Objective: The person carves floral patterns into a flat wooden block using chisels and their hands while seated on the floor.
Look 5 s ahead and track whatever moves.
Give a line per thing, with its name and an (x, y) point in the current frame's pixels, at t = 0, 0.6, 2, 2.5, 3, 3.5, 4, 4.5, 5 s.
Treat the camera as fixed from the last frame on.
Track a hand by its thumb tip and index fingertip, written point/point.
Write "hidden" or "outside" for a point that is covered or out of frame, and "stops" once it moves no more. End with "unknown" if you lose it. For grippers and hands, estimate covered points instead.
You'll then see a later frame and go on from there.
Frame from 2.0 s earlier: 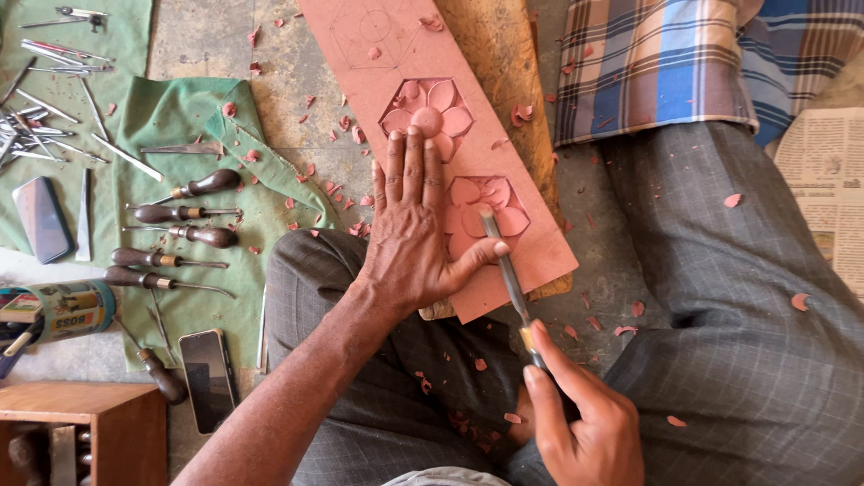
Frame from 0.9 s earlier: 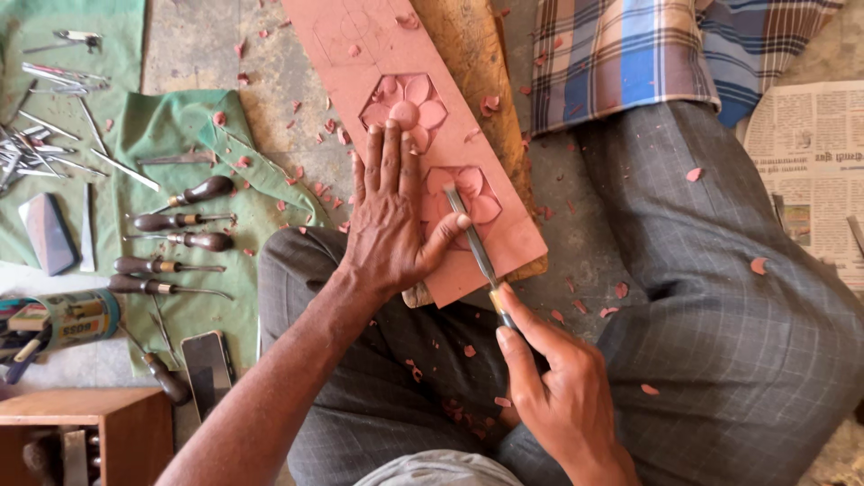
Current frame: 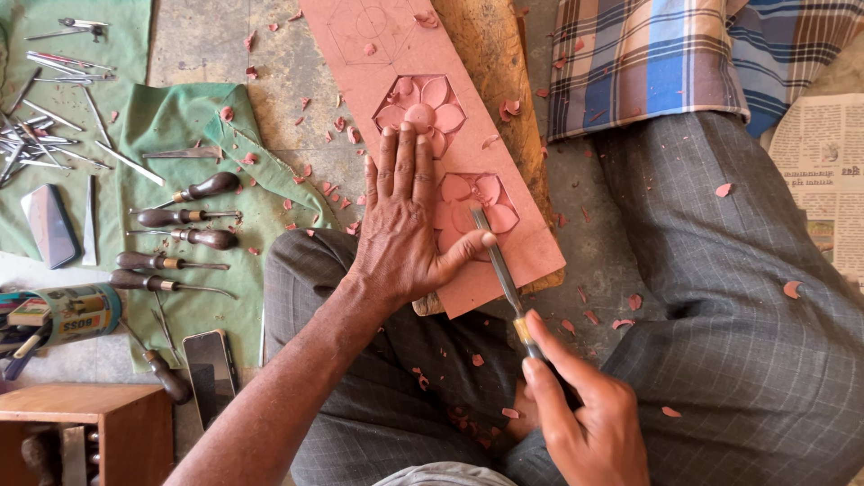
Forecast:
chisel with dark handle and brass ferrule: (522, 323) (523, 320) (532, 346) (520, 327) (520, 324) (523, 327) (531, 335) (514, 306) (531, 326)
left hand: (495, 240)/(420, 132) (495, 240)/(420, 132) (500, 263)/(415, 134) (496, 246)/(418, 137) (493, 241)/(421, 137) (489, 236)/(417, 137) (493, 249)/(412, 134) (481, 222)/(411, 131) (494, 243)/(415, 135)
right hand: (531, 366)/(534, 315) (531, 366)/(533, 313) (540, 389)/(543, 343) (532, 371)/(536, 325) (529, 368)/(534, 322) (531, 364)/(534, 320) (540, 377)/(543, 328) (522, 348)/(524, 298) (540, 370)/(542, 317)

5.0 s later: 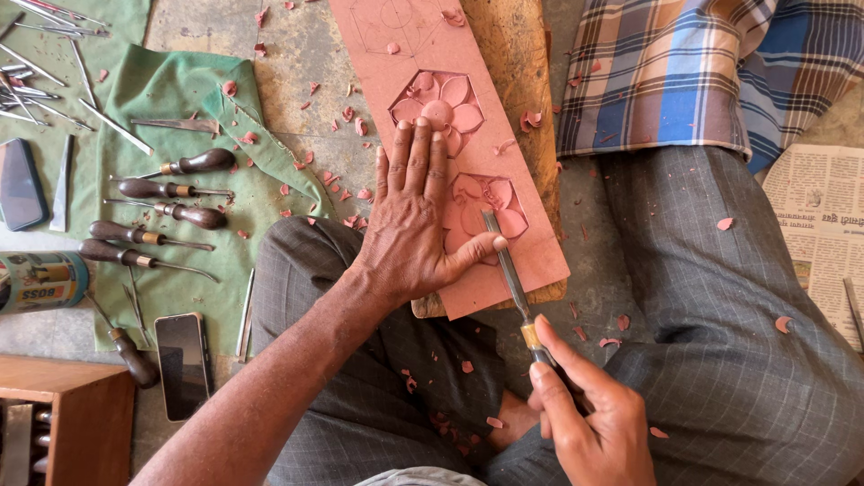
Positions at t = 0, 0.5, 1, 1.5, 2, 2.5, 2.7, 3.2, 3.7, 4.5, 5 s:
chisel with dark handle and brass ferrule: (531, 329) (533, 334) (537, 334) (539, 347) (525, 323) (541, 347) (534, 337) (534, 344) (521, 323) (528, 329) (522, 320)
left hand: (503, 245)/(436, 129) (505, 248)/(433, 128) (507, 250)/(434, 126) (506, 254)/(432, 127) (494, 229)/(430, 127) (506, 255)/(430, 128) (503, 244)/(432, 127) (499, 249)/(427, 127) (493, 230)/(429, 126) (492, 228)/(430, 130) (486, 220)/(429, 133)
right hand: (536, 374)/(541, 322) (539, 375)/(543, 324) (547, 381)/(547, 331) (542, 387)/(547, 339) (529, 361)/(535, 315) (548, 390)/(553, 338) (542, 379)/(547, 329) (541, 380)/(544, 330) (530, 363)/(533, 317) (535, 366)/(539, 320) (528, 358)/(532, 312)

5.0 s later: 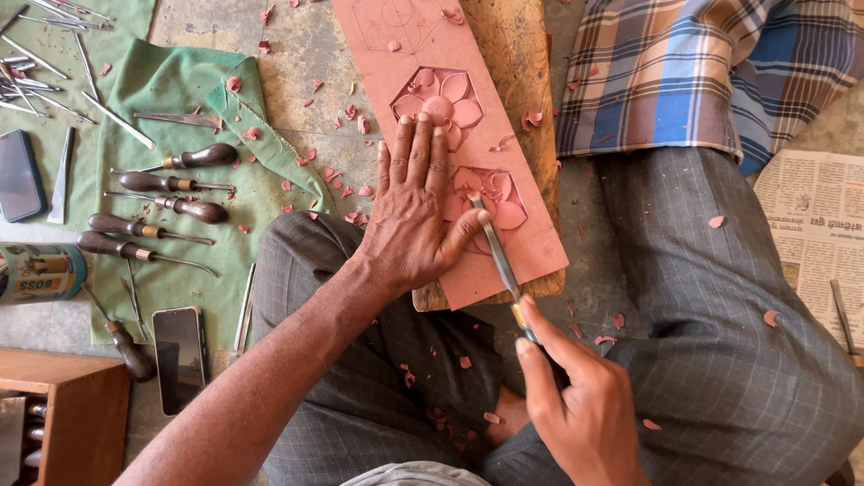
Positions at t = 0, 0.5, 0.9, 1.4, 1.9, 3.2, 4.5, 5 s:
chisel with dark handle and brass ferrule: (520, 308) (528, 328) (526, 326) (538, 315) (539, 348) outside (547, 352) (540, 338)
left hand: (486, 214)/(433, 129) (493, 229)/(438, 131) (488, 225)/(436, 133) (503, 237)/(437, 127) (497, 267)/(411, 135) (384, 139)/(278, 74) (512, 254)/(430, 142) (506, 241)/(427, 141)
right hand: (526, 344)/(530, 300) (533, 365)/(537, 317) (532, 359)/(534, 313) (545, 358)/(553, 312) (548, 389)/(552, 342) (768, 411)/(838, 373) (558, 393)/(561, 354) (553, 388)/(551, 342)

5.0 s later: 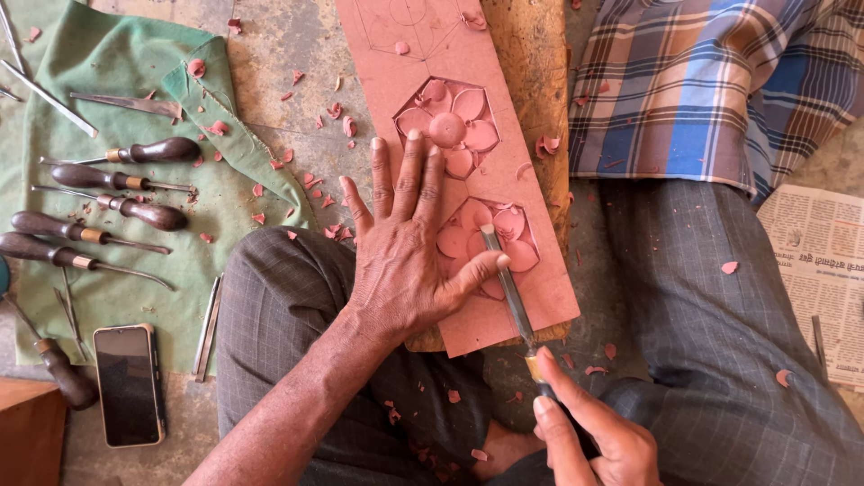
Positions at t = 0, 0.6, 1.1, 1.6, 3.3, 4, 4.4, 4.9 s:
pink carved wooden block: (445, 130) (445, 130) (445, 130) (445, 130) (474, 150) (469, 271) (443, 316) (396, 420)
chisel with dark handle and brass ferrule: (536, 362) (550, 375) (537, 357) (545, 365) hidden outside outside outside
left hand: (511, 262)/(430, 145) (511, 271)/(427, 148) (507, 261)/(428, 147) (508, 266)/(427, 150) (418, 101)/(402, 76) (424, 354)/(401, 317) (381, 302)/(344, 293) (360, 402)/(350, 368)
right hand: (547, 416)/(548, 367) (555, 419)/(556, 370) (552, 413)/(549, 357) (563, 417)/(557, 363) (851, 452)/outside outside outside outside/(654, 480)

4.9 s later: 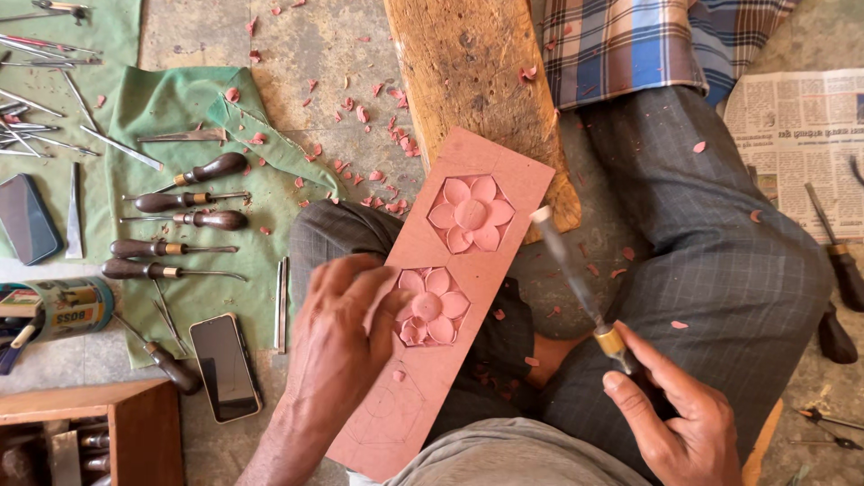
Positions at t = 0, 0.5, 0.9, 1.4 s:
chisel with dark handle and brass ferrule: (607, 336) (528, 339) (407, 107) (503, 171)
left hand: (399, 296)/(387, 276) (481, 372)/(481, 359) (450, 200)/(437, 163) (496, 267)/(499, 230)
right hand: (615, 376)/(629, 324) (578, 320)/(553, 302) (618, 334)/(618, 294) (619, 346)/(615, 300)

